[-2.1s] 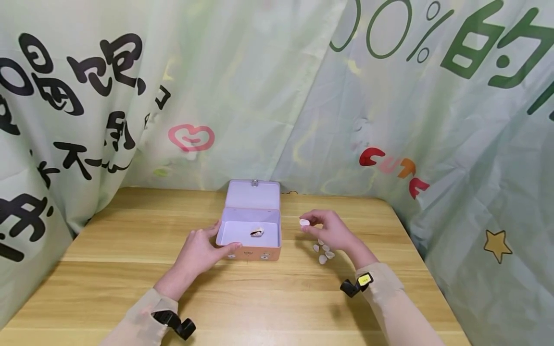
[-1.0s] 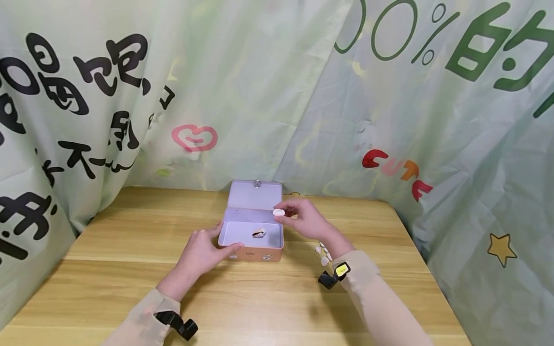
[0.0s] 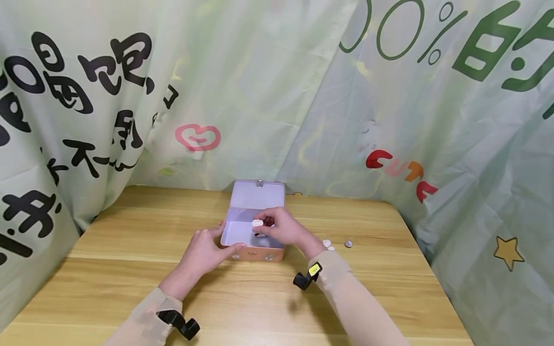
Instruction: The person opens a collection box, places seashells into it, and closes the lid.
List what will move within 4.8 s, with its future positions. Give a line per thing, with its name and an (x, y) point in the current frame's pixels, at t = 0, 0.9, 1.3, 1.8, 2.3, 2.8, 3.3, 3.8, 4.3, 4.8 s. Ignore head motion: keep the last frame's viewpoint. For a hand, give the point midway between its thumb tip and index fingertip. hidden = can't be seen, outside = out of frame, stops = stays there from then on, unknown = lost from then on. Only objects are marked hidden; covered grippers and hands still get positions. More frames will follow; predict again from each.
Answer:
white oval seashell: (257, 223) (254, 226) (251, 239) stops
right hand: (260, 229) (257, 233) (257, 232) (265, 224) (291, 220) (319, 228) (330, 239) (330, 244) stops

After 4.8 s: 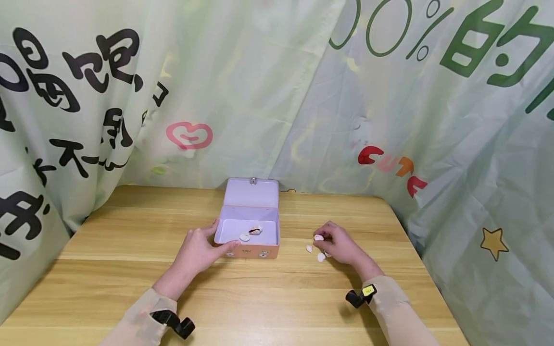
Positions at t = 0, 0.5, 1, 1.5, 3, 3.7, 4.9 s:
white seashell: (319, 237) (315, 226) (300, 217) (279, 213) (253, 221) (237, 232) (237, 232)
right hand: (320, 240) (317, 229) (301, 219) (280, 215) (254, 226) (257, 222) (311, 226)

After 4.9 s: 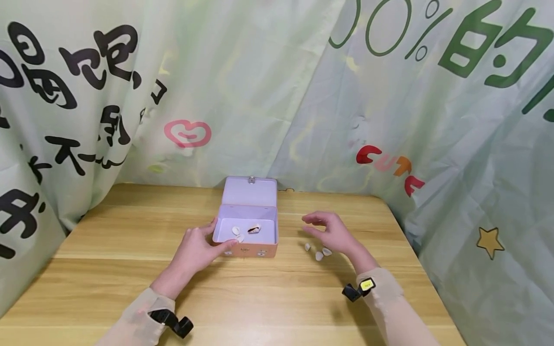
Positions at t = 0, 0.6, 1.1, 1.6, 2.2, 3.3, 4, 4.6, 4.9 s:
white seashell: (326, 244) (326, 244) (326, 242) (327, 239) (321, 224) (276, 212) (254, 218) (248, 233) (245, 240)
right hand: (309, 225) (329, 238) (330, 243) (330, 241) (323, 226) (277, 215) (257, 221) stops

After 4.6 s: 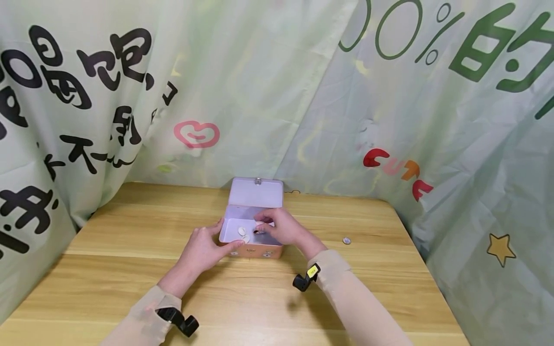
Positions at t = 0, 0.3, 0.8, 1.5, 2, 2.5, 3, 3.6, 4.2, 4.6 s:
gray round seashell: (346, 240) (346, 240) (346, 240) hidden hidden (347, 240) (345, 240) (339, 234) (310, 221) (297, 217)
right hand: (262, 226) (264, 223) (284, 217) (329, 225) (347, 232) (353, 240) (352, 242) (345, 235) (316, 224) (303, 220)

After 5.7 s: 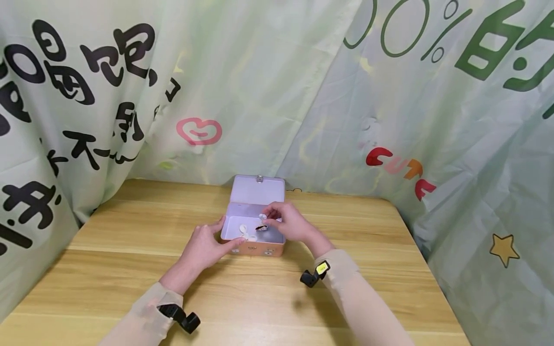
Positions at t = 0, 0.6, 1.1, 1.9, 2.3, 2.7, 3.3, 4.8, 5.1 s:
gray round seashell: (262, 216) (260, 223) (264, 236) stops
white round seashell: (332, 252) (332, 252) (332, 252) (332, 252) (332, 252) (332, 252) (332, 251) (308, 219) (292, 215)
right hand: (268, 220) (264, 226) (267, 221) (309, 224) (325, 236) (336, 248) (337, 255) (313, 223) (298, 219)

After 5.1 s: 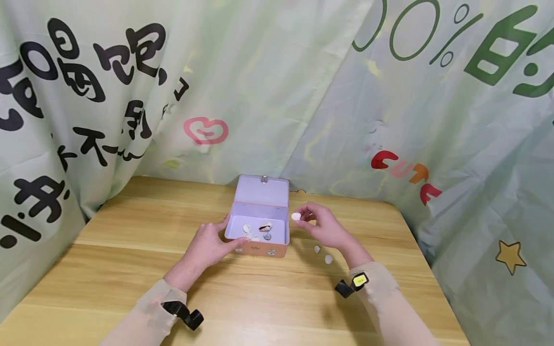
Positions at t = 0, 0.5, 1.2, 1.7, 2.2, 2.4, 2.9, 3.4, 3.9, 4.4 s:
white round seashell: (296, 216) (275, 214) (261, 219) (260, 218) (247, 228) stops
right hand: (302, 220) (280, 218) (266, 224) (265, 222) (272, 219) (284, 221) (316, 231) (322, 245) (322, 252) (322, 246)

